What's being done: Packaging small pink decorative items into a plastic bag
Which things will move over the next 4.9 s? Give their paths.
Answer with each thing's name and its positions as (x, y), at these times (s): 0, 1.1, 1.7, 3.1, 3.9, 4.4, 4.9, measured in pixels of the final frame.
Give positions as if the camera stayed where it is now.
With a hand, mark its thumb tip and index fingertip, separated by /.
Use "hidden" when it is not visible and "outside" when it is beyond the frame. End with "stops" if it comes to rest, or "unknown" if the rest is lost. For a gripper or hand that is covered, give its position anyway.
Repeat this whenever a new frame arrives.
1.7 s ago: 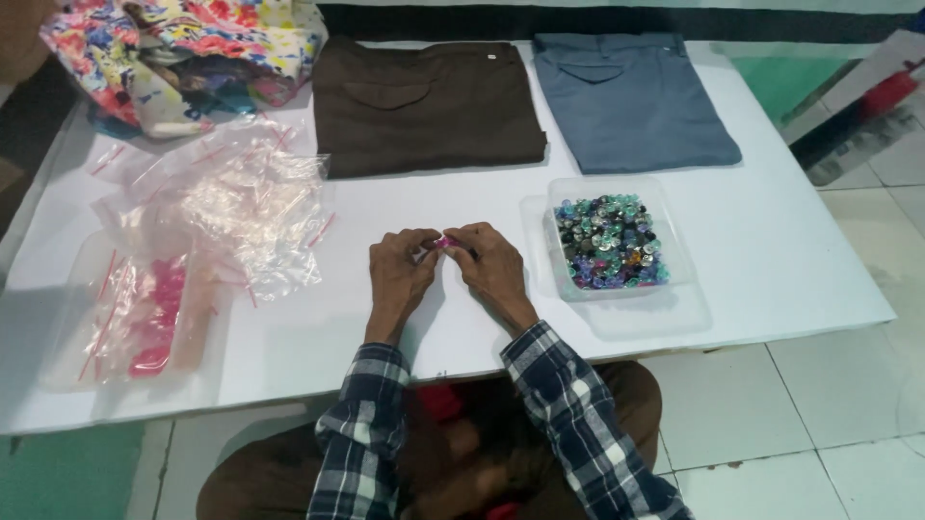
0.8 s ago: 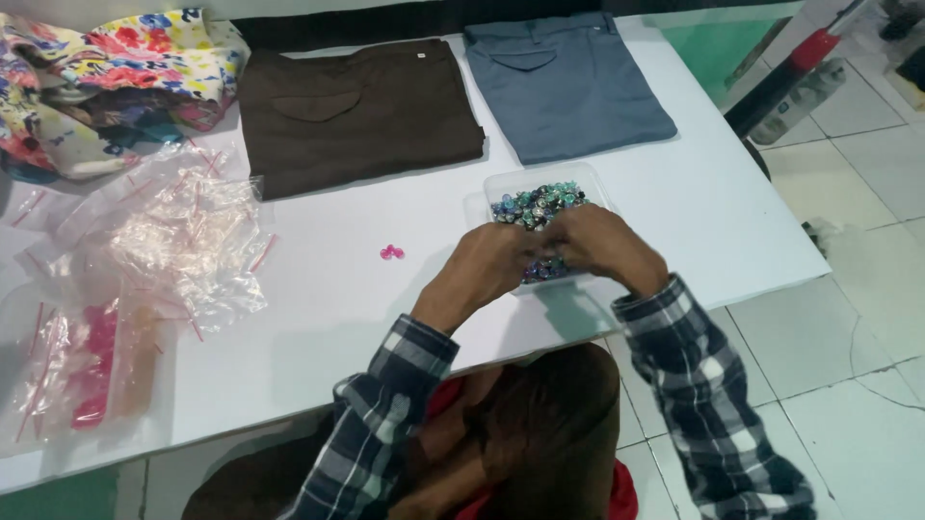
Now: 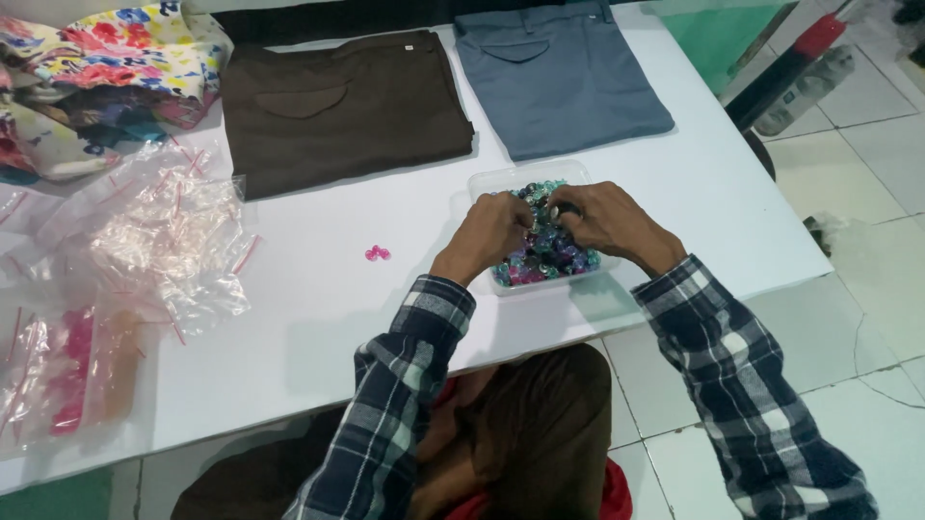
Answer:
left hand: (521, 232)/(532, 230) (512, 205)/(517, 192) (516, 198)/(519, 190) (518, 213)/(521, 200) (531, 230)/(541, 213) (514, 217)/(524, 200) (517, 208)/(521, 195)
right hand: (562, 217)/(551, 207) (542, 230)/(536, 225) (542, 241)/(543, 234) (551, 242)/(552, 216) (536, 220)/(535, 212) (543, 235)/(537, 226) (533, 235)/(539, 228)

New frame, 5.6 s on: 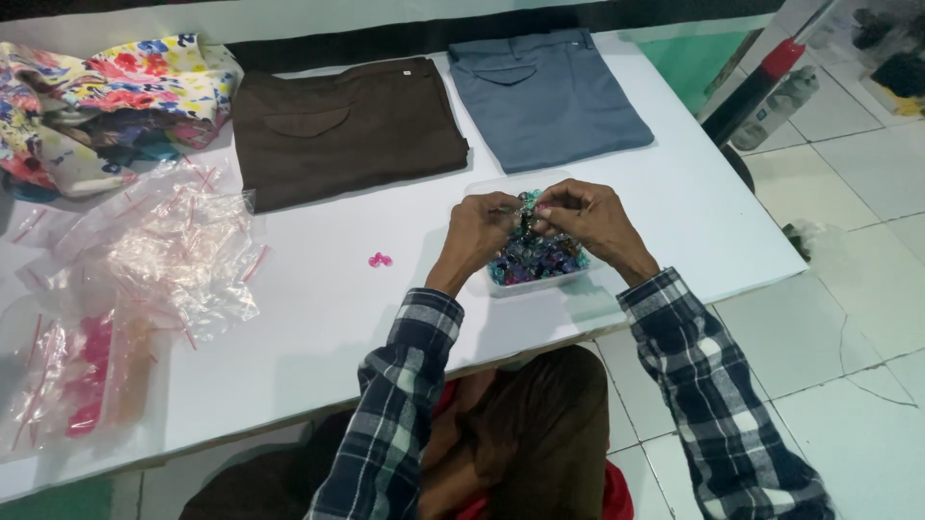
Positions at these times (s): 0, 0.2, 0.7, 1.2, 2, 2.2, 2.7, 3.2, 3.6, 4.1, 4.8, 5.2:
small pink bead: (542, 211) (555, 205) (569, 204) (557, 205) (538, 197) (486, 226) (374, 284) (374, 279) (370, 278) stops
left hand: (518, 222)/(524, 206) (537, 237)/(548, 225) (533, 220)/(533, 226) (547, 200)/(548, 191) (545, 200)/(540, 184) (485, 234)/(479, 215) (369, 293)/(367, 283) (371, 289)/(362, 275) (369, 284)/(357, 270) (367, 284)/(357, 267) (363, 280)/(357, 262) (369, 276)/(359, 259)
right hand: (538, 216)/(535, 201) (553, 209)/(549, 196) (572, 204)/(569, 191) (564, 206)/(563, 191) (538, 202)/(543, 185) (490, 230)/(491, 215) (383, 284)/(379, 275) (379, 288)/(385, 260) (375, 283)/(382, 258) stops

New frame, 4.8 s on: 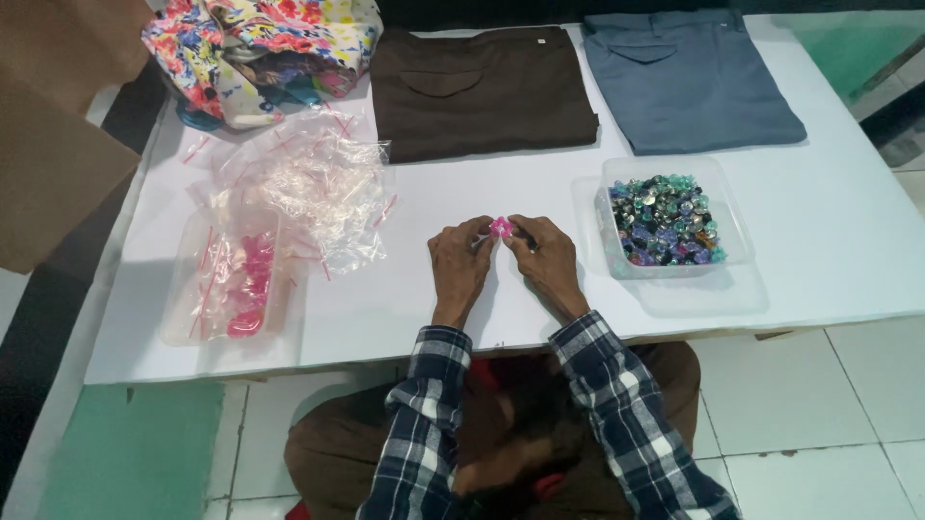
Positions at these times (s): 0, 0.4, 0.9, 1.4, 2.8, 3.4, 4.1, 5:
left hand: (494, 239)/(490, 221) (500, 236)/(492, 218) (498, 235)/(492, 217) (494, 242)/(489, 216) (658, 253)/(655, 242) (653, 224)/(654, 228) (666, 228)/(675, 215) (666, 220)/(682, 212)
right hand: (506, 240)/(511, 218) (506, 237)/(509, 216) (504, 236)/(508, 215) (505, 239)/(508, 213) (706, 248)/(699, 245) (713, 198)/(697, 186) (698, 212)/(689, 211) (703, 232)/(704, 232)

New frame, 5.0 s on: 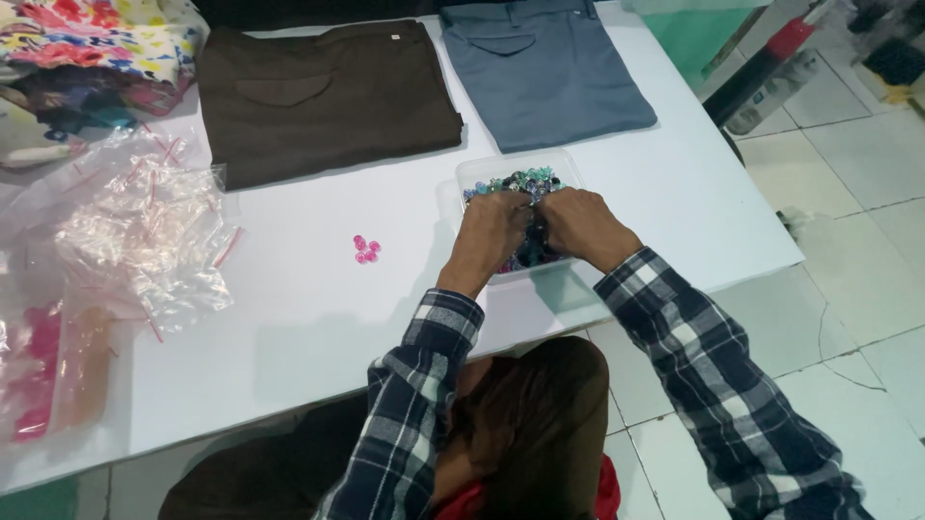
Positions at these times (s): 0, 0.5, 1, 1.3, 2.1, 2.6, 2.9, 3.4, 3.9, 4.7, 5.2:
left hand: (522, 214)/(536, 204) (531, 207)/(536, 185) (529, 200)/(540, 185) (540, 233)/(541, 235) (518, 212)/(526, 210) (530, 221)/(542, 209) (543, 214)/(548, 198) (528, 211)/(544, 203) (502, 232)/(511, 223) (492, 223)/(511, 192) (489, 219)/(513, 194)
right hand: (556, 222)/(559, 221) (546, 210)/(537, 194) (542, 211)/(539, 194) (572, 209)/(558, 197) (557, 242)/(552, 240) (552, 208)/(545, 212) (560, 202)/(553, 208) (567, 224)/(558, 219) (568, 243)/(568, 229) (545, 236)/(544, 242) (538, 218)/(527, 210)

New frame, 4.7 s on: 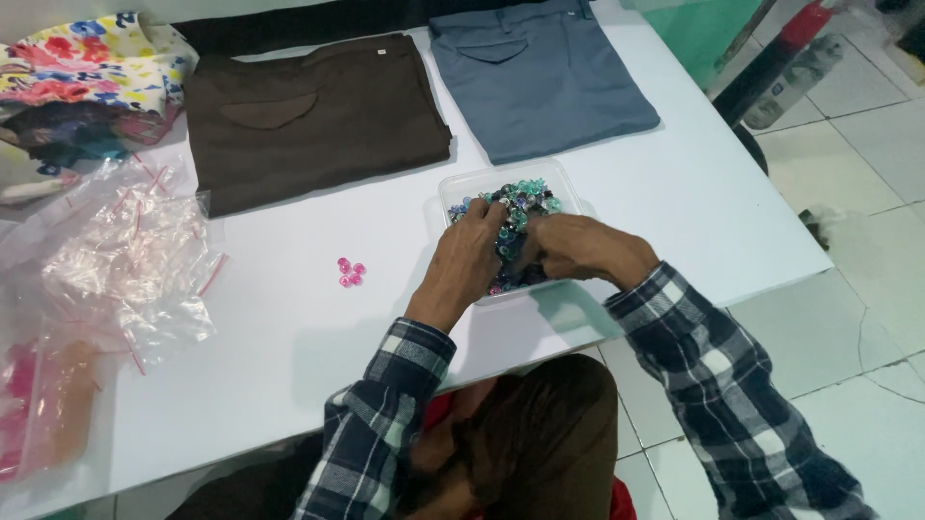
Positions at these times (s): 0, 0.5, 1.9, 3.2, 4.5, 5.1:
small pink bead: hidden hidden (528, 226) (530, 222) (364, 297) (360, 291)
left hand: (481, 252)/(500, 220) (477, 249)/(501, 222) (521, 240)/(524, 228) (521, 242)/(525, 216) (346, 309)/(321, 270) (351, 305)/(339, 273)
right hand: (536, 266)/(537, 270) (530, 245)/(520, 235) (533, 227)/(521, 223) (535, 230)/(531, 211) (350, 312)/(362, 266) (346, 308)/(351, 265)

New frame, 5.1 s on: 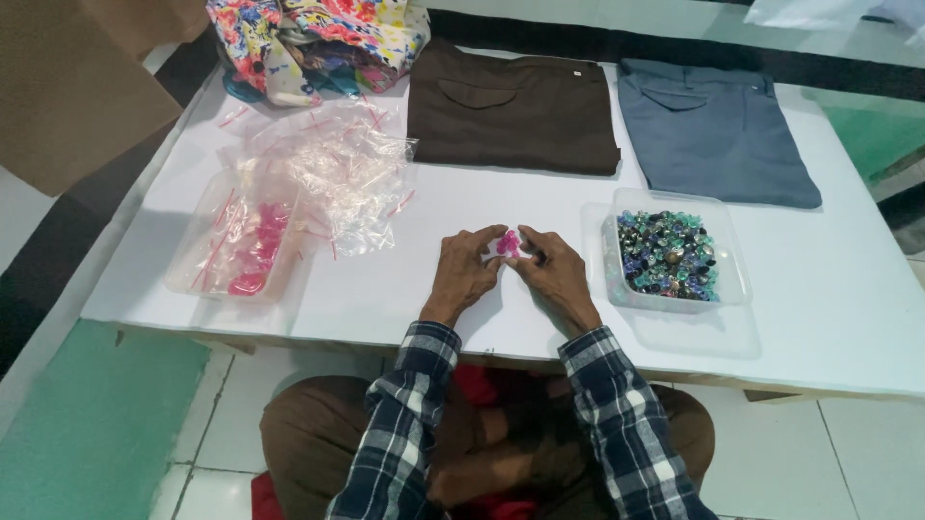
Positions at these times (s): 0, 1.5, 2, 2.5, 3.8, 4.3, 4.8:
small pink bead: hidden hidden hidden hidden hidden (684, 231) (705, 239)
left hand: (504, 261)/(505, 232) (631, 260)/(654, 251) (622, 249)/(654, 246) (661, 289)/(660, 280) (676, 255)/(678, 227) (689, 223)/(691, 220) (688, 226)/(690, 219)
right hand: (510, 259)/(521, 227) (669, 270)/(651, 263) (664, 268)/(660, 263) (700, 297)/(700, 292) (694, 280)/(684, 272) (707, 254)/(696, 251) (723, 230)/(702, 230)

